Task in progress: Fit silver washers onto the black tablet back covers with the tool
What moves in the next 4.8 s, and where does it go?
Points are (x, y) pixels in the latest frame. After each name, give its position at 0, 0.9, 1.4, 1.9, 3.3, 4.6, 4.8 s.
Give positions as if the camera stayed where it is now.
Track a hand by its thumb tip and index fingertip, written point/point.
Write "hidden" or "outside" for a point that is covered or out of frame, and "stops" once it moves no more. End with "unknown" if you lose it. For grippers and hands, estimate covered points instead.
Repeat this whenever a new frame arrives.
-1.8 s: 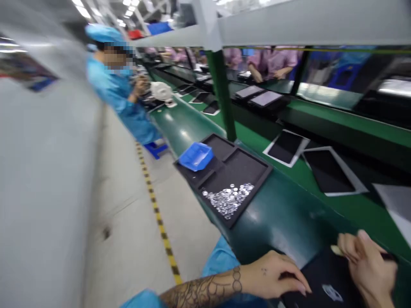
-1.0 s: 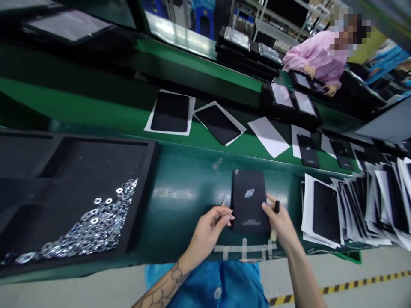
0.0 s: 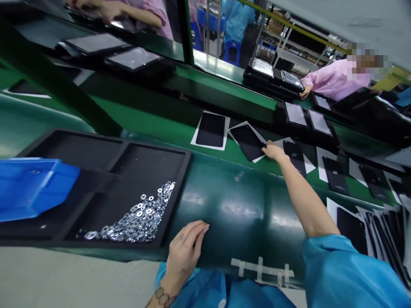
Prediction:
black tool with cream tip: hidden hidden (276, 197) (278, 194) (240, 193) (238, 194) (249, 196)
black tablet back cover: (248, 142) (250, 230) (249, 225) (248, 224) stops
small silver washer: (209, 225) (229, 198) (232, 198) (230, 199) hidden hidden (229, 201)
small silver washer: hidden hidden hidden hidden hidden (196, 218) (230, 244)
left hand: (202, 231)/(207, 229) (228, 201)/(227, 202) (231, 197)/(228, 198) (228, 197)/(225, 190) (160, 198)/(162, 199) (191, 222)/(195, 223) (227, 243)/(231, 245)
right hand: (264, 148)/(266, 145) (242, 228)/(233, 218) (278, 180)/(273, 179) (277, 179)/(272, 179) (228, 185)/(235, 202) (225, 188)/(233, 202) (252, 179)/(251, 196)

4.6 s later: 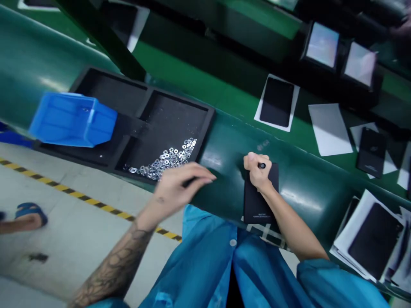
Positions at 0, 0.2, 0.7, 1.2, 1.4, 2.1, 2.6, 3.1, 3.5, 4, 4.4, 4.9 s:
black tool with cream tip: (260, 166) (272, 170) (304, 231) (343, 167) (357, 145) (322, 119) (269, 193) (305, 173) (305, 172) (303, 171) (302, 173) (271, 150)
black tablet back cover: (260, 195) (260, 195) (271, 200) (325, 159) (345, 144) (364, 154) stops
black tablet back cover: (277, 102) (277, 102) (277, 102) (277, 102) (277, 102) (297, 113) (266, 179) (261, 186) stops
small silver washer: hidden (249, 171) (267, 167) hidden hidden hidden hidden hidden hidden hidden hidden hidden
small silver washer: (215, 178) (243, 209) (262, 217) (232, 187) (228, 186) (235, 194) (231, 190) (249, 159) (247, 155) (247, 154) (245, 155) hidden
left hand: (209, 181)/(213, 183) (240, 206)/(244, 209) (263, 217)/(259, 221) (230, 193)/(232, 197) (224, 193)/(228, 192) (226, 195)/(234, 195) (227, 191)/(231, 193) (247, 162)/(246, 163) (248, 156)/(245, 155) (247, 157)/(244, 150) (243, 157)/(253, 141) (240, 149)/(238, 136)
right hand: (247, 156)/(253, 173) (281, 152)/(274, 171) (289, 216)/(284, 202) unknown

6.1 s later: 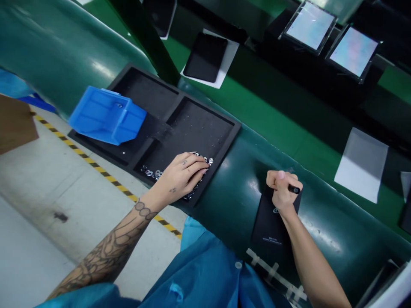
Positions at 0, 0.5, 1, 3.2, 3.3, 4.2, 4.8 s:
black tool with cream tip: (292, 188) (292, 187) (293, 190) (299, 264) (298, 258) outside outside
black tablet back cover: (274, 219) (274, 219) (274, 219) (285, 235) (285, 231) outside outside
white paper sheet: (389, 307) (389, 307) (389, 307) (389, 307) (389, 307) (390, 296) (390, 290)
small silver washer: hidden hidden (191, 162) (262, 222) (261, 220) (267, 217) (267, 228)
left hand: (204, 171)/(211, 169) (199, 166)/(203, 164) (191, 161)/(190, 163) (260, 222)/(254, 219) (262, 220)/(256, 217) (260, 219)/(264, 217) (261, 229)/(265, 228)
right hand: (278, 173)/(280, 192) (284, 171)/(281, 191) (283, 171)/(279, 192) (306, 243)/(285, 225) (300, 239)/(280, 223) outside (379, 305)/(382, 307)

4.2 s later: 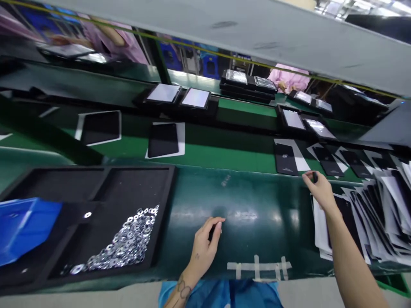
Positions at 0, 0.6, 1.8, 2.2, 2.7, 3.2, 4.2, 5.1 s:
black tool with cream tip: (315, 179) (327, 225) hidden (239, 218) (297, 202) (269, 199) (270, 207) (262, 185)
black tablet back cover: (345, 222) (338, 216) (250, 217) (252, 217) (267, 194) (249, 218) stops
white paper sheet: (319, 211) (320, 209) (235, 224) (234, 224) (245, 219) (253, 217) stops
small silver washer: (223, 220) (227, 229) hidden hidden hidden hidden (227, 195) (233, 189)
left hand: (217, 225)/(222, 223) (223, 233)/(227, 231) (222, 231)/(232, 215) (225, 236)/(234, 228) (224, 231)/(231, 228) (216, 219)/(220, 222) (226, 197)/(226, 198) (235, 192)/(230, 185)
right hand: (303, 174)/(306, 176) (322, 223)/(327, 224) (242, 213)/(241, 218) (240, 219)/(241, 220) (282, 199)/(289, 193) (257, 201)/(254, 195) (264, 209)/(264, 199) (262, 185)/(260, 182)

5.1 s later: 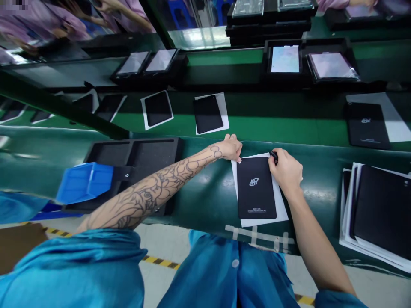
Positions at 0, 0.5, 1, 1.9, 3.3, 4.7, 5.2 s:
black tool with cream tip: (275, 157) (275, 158) (276, 156) (240, 147) (243, 156) (287, 168) (292, 213)
small silver washer: hidden hidden hidden hidden hidden (145, 187) (256, 208)
left hand: (242, 163)/(236, 156) (244, 164)/(239, 157) (239, 163)/(240, 155) (152, 180)/(151, 173) (151, 188)/(159, 187) (139, 186)/(139, 190) (253, 205)/(254, 211)
right hand: (274, 157)/(273, 154) (274, 157)/(273, 154) (274, 158)/(274, 155) (226, 136)/(243, 156) (229, 149)/(242, 162) (273, 163)/(274, 172) (269, 204)/(272, 197)

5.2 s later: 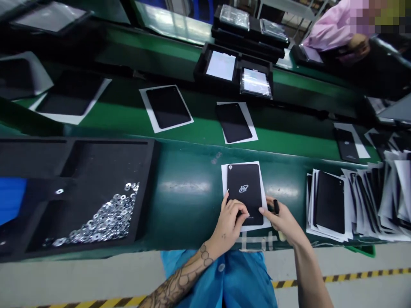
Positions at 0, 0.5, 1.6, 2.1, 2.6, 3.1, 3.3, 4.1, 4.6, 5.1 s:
black tool with cream tip: (277, 215) (317, 155) (270, 176) (268, 184) (261, 178) (256, 173) (254, 189) (253, 194) (253, 194) (255, 188)
black tablet back cover: (245, 193) (293, 134) (280, 148) stops
black tablet back cover: (234, 122) (234, 122) (238, 163) (237, 176) (230, 180) (228, 184) (227, 204) (228, 208) (228, 207) (226, 216)
white paper sheet: (245, 195) (290, 136) (279, 151) stops
white paper sheet: (249, 121) (249, 121) (241, 165) (233, 176) (236, 178) (235, 206) stops
small silver washer: (248, 215) (203, 212) (204, 201) (204, 198) (204, 194) (204, 190) (208, 181) (210, 180) stops
left hand: (245, 212)/(246, 217) (201, 207)/(199, 208) (203, 204)/(206, 201) (209, 207)/(219, 204) (212, 214)/(219, 213) (203, 193)/(205, 193) (208, 182)/(208, 183) (211, 179)/(210, 181) (210, 180)/(208, 174) (214, 179)/(210, 169)
right hand: (259, 209)/(258, 201) (302, 142)/(305, 139) (257, 169)/(261, 159) (260, 180)/(263, 185) (220, 210)/(221, 191) (248, 168)/(248, 159) (248, 186)/(246, 176) (247, 190)/(246, 181) (247, 191)/(245, 183) (258, 175)/(248, 192)

